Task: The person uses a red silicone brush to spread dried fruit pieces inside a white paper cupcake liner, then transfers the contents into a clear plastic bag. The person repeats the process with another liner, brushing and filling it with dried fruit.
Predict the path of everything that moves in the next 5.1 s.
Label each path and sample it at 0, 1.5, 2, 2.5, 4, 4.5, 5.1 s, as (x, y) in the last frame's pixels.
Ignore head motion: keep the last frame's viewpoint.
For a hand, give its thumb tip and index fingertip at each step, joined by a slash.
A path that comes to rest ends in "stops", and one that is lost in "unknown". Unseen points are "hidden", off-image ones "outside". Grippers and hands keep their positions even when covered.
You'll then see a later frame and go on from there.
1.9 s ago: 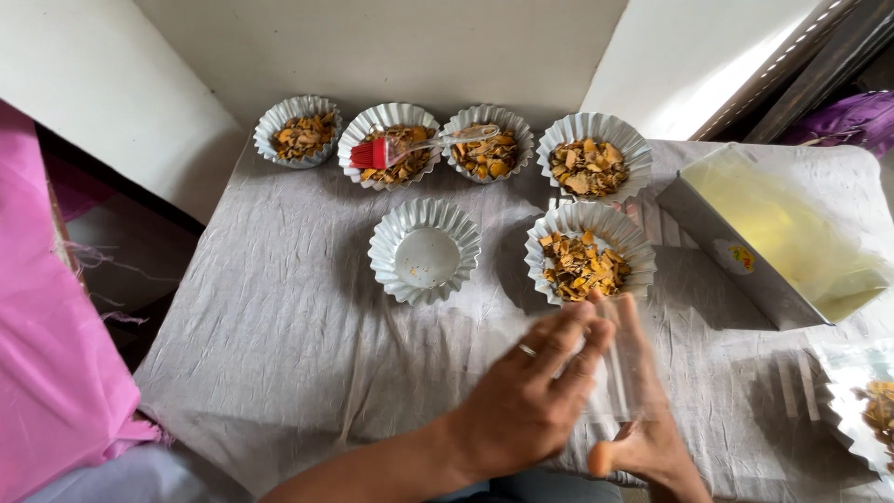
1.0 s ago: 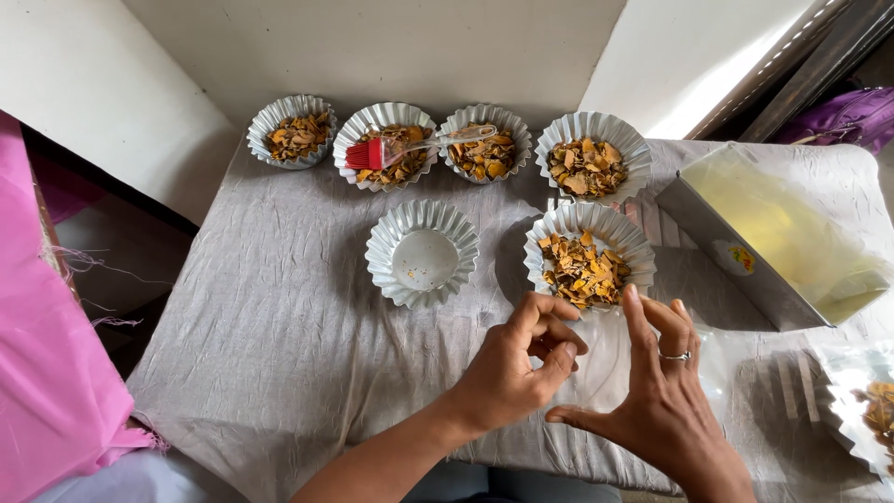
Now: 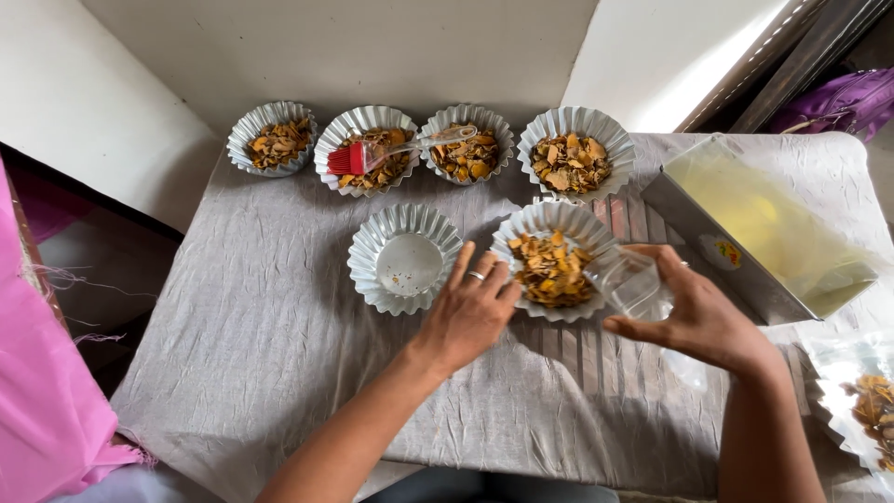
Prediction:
clear plastic zip bag: (640, 293) (585, 273) (572, 276) (569, 279) (579, 273) (566, 276) (584, 269)
bunch of dried fruit pieces: (553, 270) (504, 283) (500, 265) (485, 279) (492, 273) (499, 265) (555, 268)
left hand: (506, 300)/(514, 286) (519, 278)/(528, 241) (545, 278)/(539, 233) (519, 282)/(556, 241) (509, 267)/(506, 254) (532, 263)/(526, 242) (538, 249)/(556, 227)
right hand: (611, 332)/(621, 262) (550, 318)/(583, 224) (526, 318)/(568, 227) (524, 320)/(567, 231) (554, 314)/(583, 221) (534, 311)/(571, 227) (553, 317)/(600, 220)

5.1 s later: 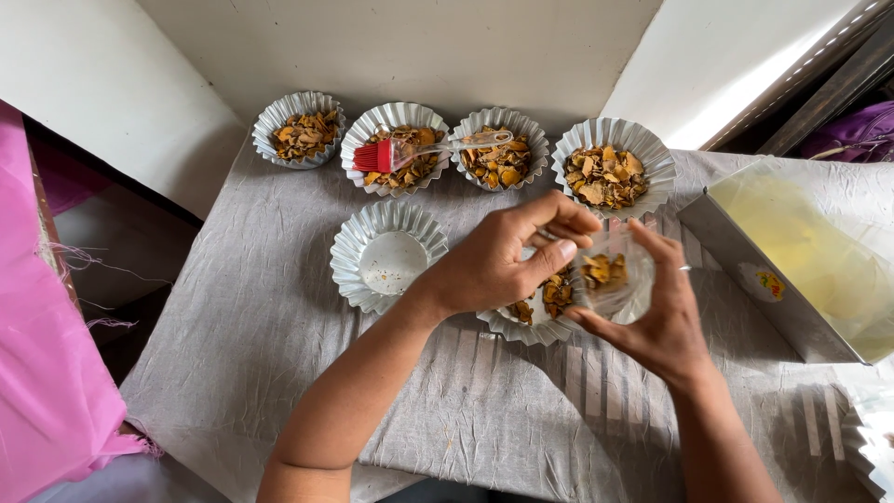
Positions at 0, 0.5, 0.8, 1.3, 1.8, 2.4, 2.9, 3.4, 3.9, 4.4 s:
clear plastic zip bag: (612, 277) (656, 263) (626, 269) (608, 279) (588, 287) (599, 279) (610, 279) (643, 255) (629, 260) (613, 265)
bunch of dried fruit pieces: (603, 274) (647, 260) (625, 268) (615, 285) (557, 266) (591, 267) (602, 279) (645, 255) (633, 260) (618, 264)
left hand: (574, 253)/(594, 231) (530, 282)/(552, 236) (498, 296)/(530, 266) (508, 287)/(530, 277) (553, 279)/(552, 270) (572, 266)/(613, 247) (619, 320)/(620, 278) (557, 268)/(564, 262) (528, 323)/(545, 284) (529, 296)/(532, 299)
right hand: (576, 323)/(633, 228) (610, 296)/(678, 219) (589, 309)/(645, 226) (579, 321)/(608, 234) (552, 325)/(596, 233) (565, 311)/(622, 229) (565, 306)/(648, 217) (601, 277)/(670, 205) (591, 290)/(648, 215) (584, 296)/(630, 220)

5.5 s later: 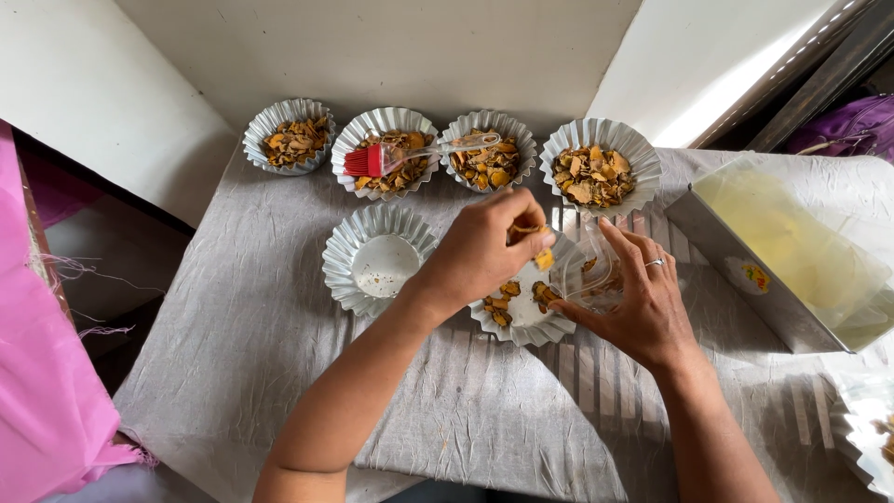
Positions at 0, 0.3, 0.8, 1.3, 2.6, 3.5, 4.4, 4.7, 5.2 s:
clear plastic zip bag: (592, 274) (588, 276) (602, 265) (593, 202) (609, 216) (643, 269) (645, 259) (636, 259) (615, 267)
bunch of dried fruit pieces: (601, 274) (582, 265) (601, 262) (593, 212) (606, 225) (649, 285) (645, 258) (636, 259) (626, 270)
left hand: (544, 237)/(540, 233) (583, 245)/(573, 229) (613, 320)/(578, 258) (556, 228)/(560, 201) (572, 237)/(580, 208) (638, 329)/(637, 258) (489, 309)/(523, 283) (496, 301)/(519, 287) (499, 294)/(525, 288)
right hand: (560, 308)/(605, 218) (547, 313)/(599, 224) (571, 297)/(631, 220) (686, 237)/(716, 198) (652, 245)/(652, 256) (594, 295)/(680, 222) (607, 281)/(673, 223) (601, 286)/(661, 221) (600, 305)/(629, 229)

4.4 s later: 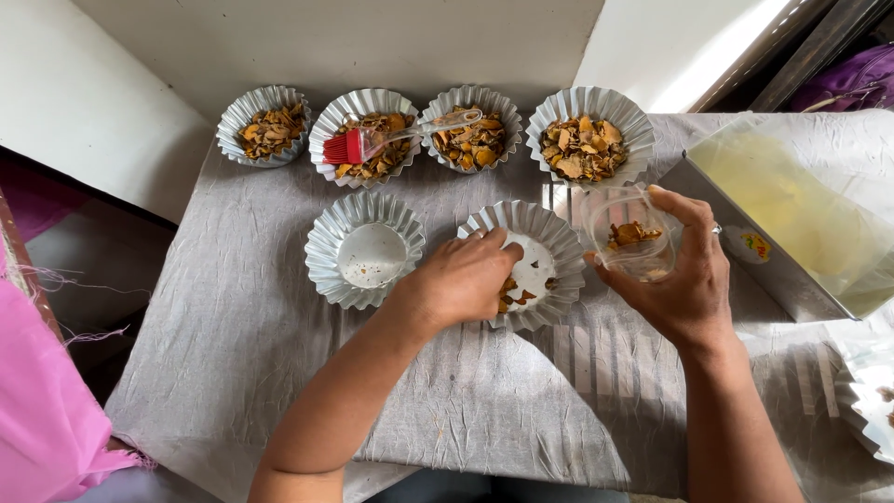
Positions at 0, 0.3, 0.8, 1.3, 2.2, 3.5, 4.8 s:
clear plastic zip bag: (633, 238) (623, 237) (603, 246) (587, 247) (644, 223) (598, 236) (591, 253)
bunch of dried fruit pieces: (633, 236) (623, 237) (614, 249) (606, 255) (638, 227) (594, 243) (581, 258)
left hand: (475, 297)/(511, 267) (484, 287)/(507, 271) (487, 280)/(513, 272) (532, 238)/(537, 232) (503, 273)/(535, 271) (510, 294)/(519, 278) (557, 244)/(565, 226)
right hand: (594, 262)/(660, 197) (589, 267)/(648, 196) (589, 287)/(615, 206) (572, 287)/(610, 205) (603, 244)/(683, 181) (574, 269)/(620, 194) (550, 302)/(607, 207)

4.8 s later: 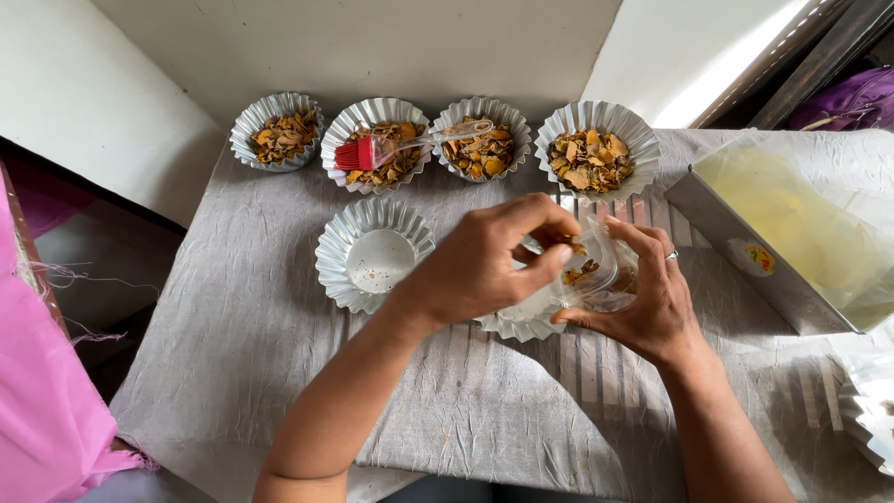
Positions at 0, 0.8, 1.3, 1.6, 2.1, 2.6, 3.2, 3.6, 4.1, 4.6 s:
clear plastic zip bag: (596, 265) (599, 258) (601, 258) (600, 259) (593, 267) (606, 259) (600, 260) (600, 262) (596, 265) (595, 313)
bunch of dried fruit pieces: (587, 271) (592, 262) (593, 261) (592, 260) (582, 267) (598, 260) (592, 261) (590, 263) (585, 267) (582, 341)
left hand: (566, 256)/(574, 239) (499, 285)/(510, 278) (508, 294)/(527, 280) (514, 285)/(522, 287) (551, 242)/(557, 246) (505, 274)/(512, 275) (509, 280)/(512, 286) (525, 241)/(519, 246) (607, 329)/(572, 260) (589, 314)/(581, 317)
right hand: (555, 313)/(613, 221) (565, 299)/(622, 210) (563, 298)/(616, 209) (564, 297)/(616, 211) (558, 303)/(605, 217) (569, 296)/(625, 213) (569, 299)/(619, 213) (566, 299)/(620, 213) (556, 314)/(625, 216) (628, 296)/(598, 283)

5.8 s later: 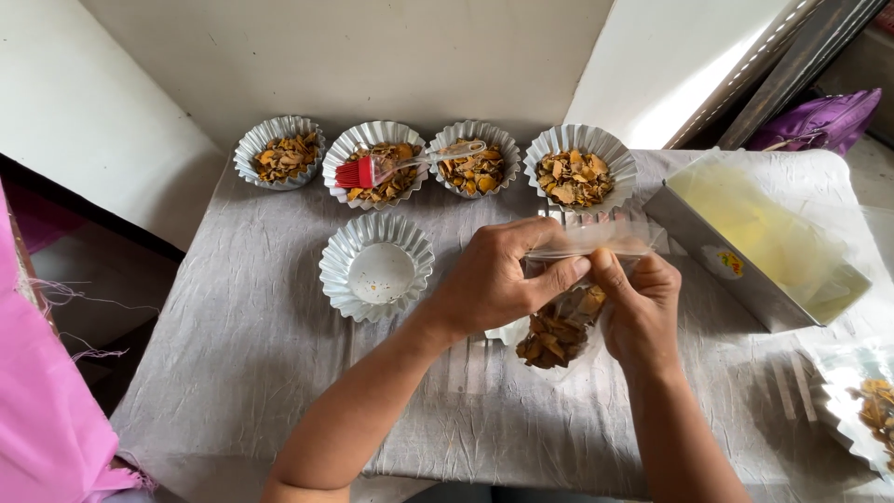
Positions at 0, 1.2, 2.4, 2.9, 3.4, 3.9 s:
clear plastic zip bag: (576, 293) (516, 243) (789, 363) (764, 383) (738, 365) (738, 365)
large fluted metal tin: (517, 284) (517, 284) (770, 405) (776, 416) (747, 399) (747, 399)
empty fluted metal tin: (376, 267) (376, 267) (376, 267) (376, 267) (376, 267) (439, 267)
bunch of dried fruit pieces: (562, 331) (512, 256) (794, 381) (768, 399) (747, 384) (747, 384)
left hand: (589, 264)/(575, 265) (472, 226)/(475, 234) (772, 326)/(759, 335) (747, 347)/(713, 305) (582, 319)/(579, 277) (447, 313)/(469, 293)
right hand: (598, 252)/(595, 257) (612, 262)/(610, 229) (825, 432)/(873, 419) (718, 452)/(801, 401) (744, 465)/(793, 407) (561, 353)/(584, 315)

